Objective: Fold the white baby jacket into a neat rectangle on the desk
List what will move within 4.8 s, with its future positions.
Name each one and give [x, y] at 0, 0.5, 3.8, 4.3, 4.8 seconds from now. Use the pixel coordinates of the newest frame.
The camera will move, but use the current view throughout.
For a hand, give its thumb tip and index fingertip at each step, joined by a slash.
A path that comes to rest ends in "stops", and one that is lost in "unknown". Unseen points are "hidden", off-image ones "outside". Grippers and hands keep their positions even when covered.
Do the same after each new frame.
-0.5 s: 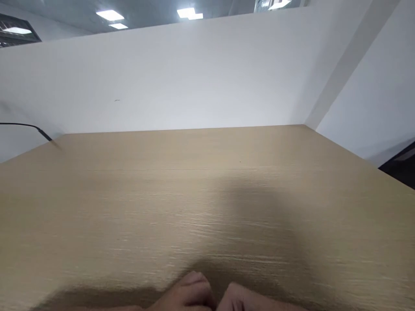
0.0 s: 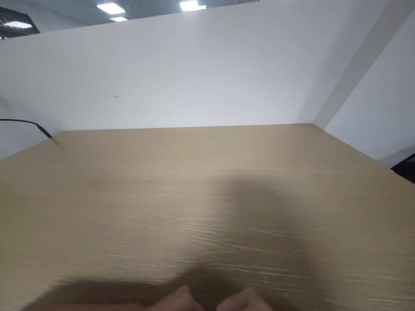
white patterned baby jacket: hidden [229, 300] [212, 304] outside [223, 251]

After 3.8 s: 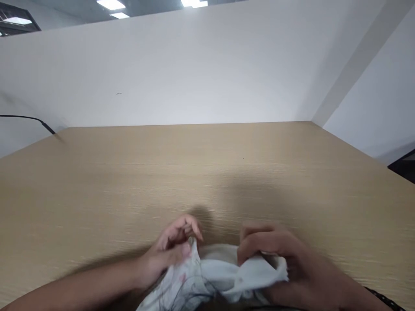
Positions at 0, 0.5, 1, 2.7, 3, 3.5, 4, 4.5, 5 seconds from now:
white patterned baby jacket: [211, 278] [213, 288] [222, 237] outside [219, 238] [216, 210] stops
left hand: [192, 252]/[196, 241] [191, 281]/[206, 263] [193, 250]/[202, 219] [160, 223]/[135, 227] [181, 188]/[166, 189] [160, 175]/[151, 176] [207, 220]/[207, 191] [209, 182]/[210, 186] [208, 181]/[211, 182]
right hand: [253, 303]/[243, 292] outside/[233, 275] [250, 196]/[255, 203] unknown

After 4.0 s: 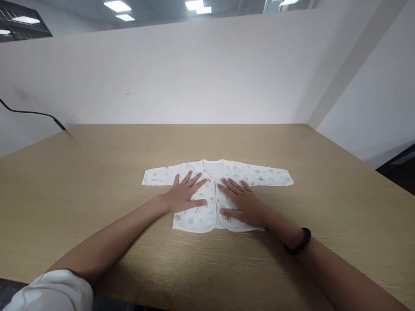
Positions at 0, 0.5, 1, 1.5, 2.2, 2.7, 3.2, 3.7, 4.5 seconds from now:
left hand: [208, 204]/[208, 182] [210, 173]/[210, 177] [209, 172]/[212, 174] [213, 173]/[214, 175] [213, 171]/[213, 171] [215, 171]/[213, 172] [214, 173]/[213, 173] [214, 173]/[213, 174] [213, 173]/[214, 170]

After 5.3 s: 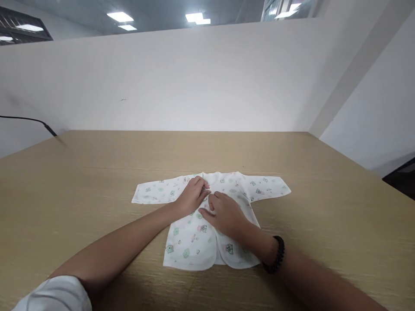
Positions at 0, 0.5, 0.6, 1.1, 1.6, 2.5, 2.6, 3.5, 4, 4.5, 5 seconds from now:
white patterned baby jacket: [213, 219] [214, 218] [215, 218] [216, 218] [214, 214] [213, 215] [213, 215] [211, 212] [213, 210] stops
left hand: [207, 190]/[208, 191] [211, 207]/[208, 209] [213, 206]/[210, 207] [213, 200]/[209, 204] [212, 198]/[209, 203] [211, 200]/[207, 202] [210, 200]/[207, 202] [207, 198]/[214, 189] [209, 216]/[212, 215] [210, 218]/[209, 218] [213, 218]/[212, 218]
right hand: [205, 206]/[214, 210] [217, 205]/[217, 207] [218, 204]/[217, 206] [218, 201]/[219, 205] [218, 202]/[216, 202] [218, 202]/[218, 203] [218, 201]/[218, 203] [209, 218]/[213, 217] [219, 220]/[218, 220] [219, 219]/[219, 219] [221, 213]/[219, 216]

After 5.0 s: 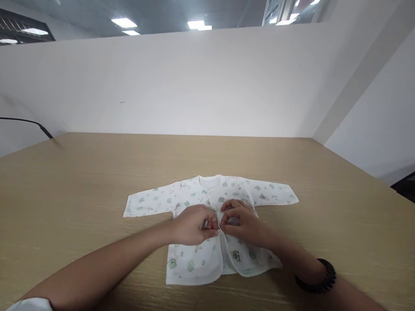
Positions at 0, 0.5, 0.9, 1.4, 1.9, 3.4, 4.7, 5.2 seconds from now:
left hand: [216, 234]/[214, 234] [216, 234]/[213, 234] [213, 234]/[211, 236] [213, 232]/[212, 235] [211, 234]/[216, 227] [179, 192]/[180, 187] [156, 214]/[162, 209] unknown
right hand: [224, 228]/[222, 232] [225, 231]/[221, 232] [222, 233]/[221, 232] [222, 235]/[221, 233] [221, 233]/[221, 229] [254, 204]/[256, 199] unknown

